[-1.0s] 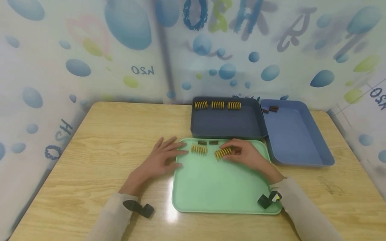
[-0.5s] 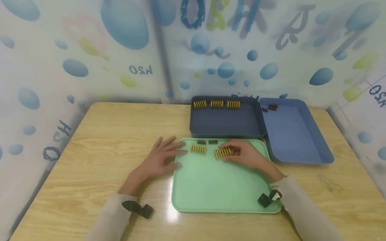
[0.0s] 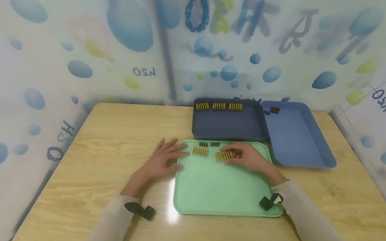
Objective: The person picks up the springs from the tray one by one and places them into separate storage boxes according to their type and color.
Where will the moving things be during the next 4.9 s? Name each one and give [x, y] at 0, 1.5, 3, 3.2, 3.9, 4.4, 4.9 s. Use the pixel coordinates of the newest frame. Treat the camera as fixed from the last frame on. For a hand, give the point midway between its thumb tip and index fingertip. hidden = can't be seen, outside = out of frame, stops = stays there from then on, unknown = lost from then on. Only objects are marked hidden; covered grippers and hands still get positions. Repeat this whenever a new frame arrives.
large yellow spring: [224, 155] [224, 149] [213, 120] [212, 118] [212, 116] [211, 113] [211, 112]
right hand: [220, 156] [221, 150] [209, 120] [208, 118] [208, 116] [209, 113] [211, 113]

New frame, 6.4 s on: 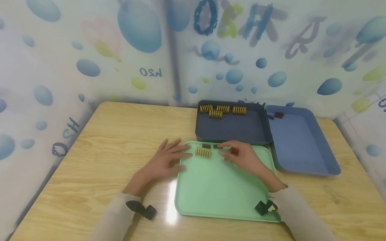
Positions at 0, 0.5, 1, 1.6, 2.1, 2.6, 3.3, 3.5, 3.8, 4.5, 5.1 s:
small brown spring: [217, 146] [217, 147] [218, 149] [218, 154] [214, 155] [217, 157] [219, 159] stops
right hand: [217, 151] [217, 153] [216, 153] [216, 155] [213, 156] [215, 157] [214, 160] stops

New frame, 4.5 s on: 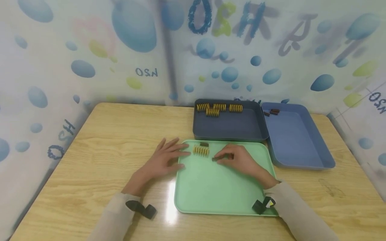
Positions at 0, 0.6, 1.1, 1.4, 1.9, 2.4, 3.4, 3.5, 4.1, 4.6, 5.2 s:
small brown spring: [216, 159] [218, 157] [234, 145] [247, 135] [269, 120] [281, 111] [278, 117] stops
right hand: [213, 160] [215, 158] [233, 146] [245, 137] [266, 122] [278, 112] [277, 118] [276, 118] [276, 117] [277, 115] [281, 109]

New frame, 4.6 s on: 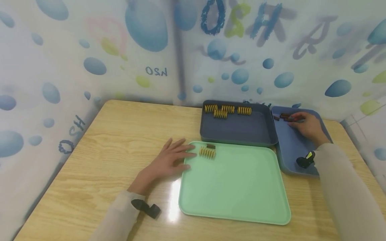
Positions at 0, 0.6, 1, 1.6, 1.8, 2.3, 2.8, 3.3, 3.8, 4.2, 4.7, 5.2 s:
large yellow spring: [207, 153] [207, 153] [207, 153] [207, 153] [207, 153] [207, 153] [208, 152] [207, 154] [208, 157] [208, 159] [209, 161] [208, 162]
right hand: [288, 120] [293, 114] [280, 116] [250, 130] [244, 133] [214, 148] [208, 152] [207, 154] [208, 158] [207, 160] stops

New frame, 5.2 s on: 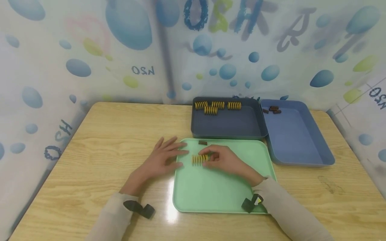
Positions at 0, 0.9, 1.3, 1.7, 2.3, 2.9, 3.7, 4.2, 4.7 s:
large yellow spring: [200, 159] [201, 159] [202, 158] [210, 145] [223, 127] [228, 120] [228, 115] [228, 113] [227, 112]
right hand: [198, 160] [199, 160] [199, 159] [209, 146] [222, 129] [225, 120] [225, 115] [225, 113] [225, 112]

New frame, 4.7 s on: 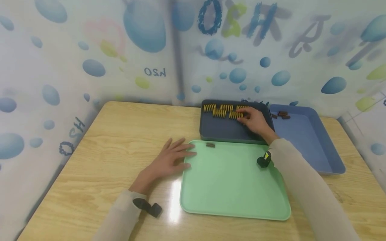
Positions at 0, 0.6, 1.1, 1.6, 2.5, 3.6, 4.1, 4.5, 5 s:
small brown spring: [210, 145] [210, 145] [210, 145] [210, 145] [211, 145] [209, 153] [209, 157] stops
right hand: [234, 115] [235, 112] [238, 115] [230, 131] [208, 151] [208, 153] [207, 156] [207, 159] [207, 160]

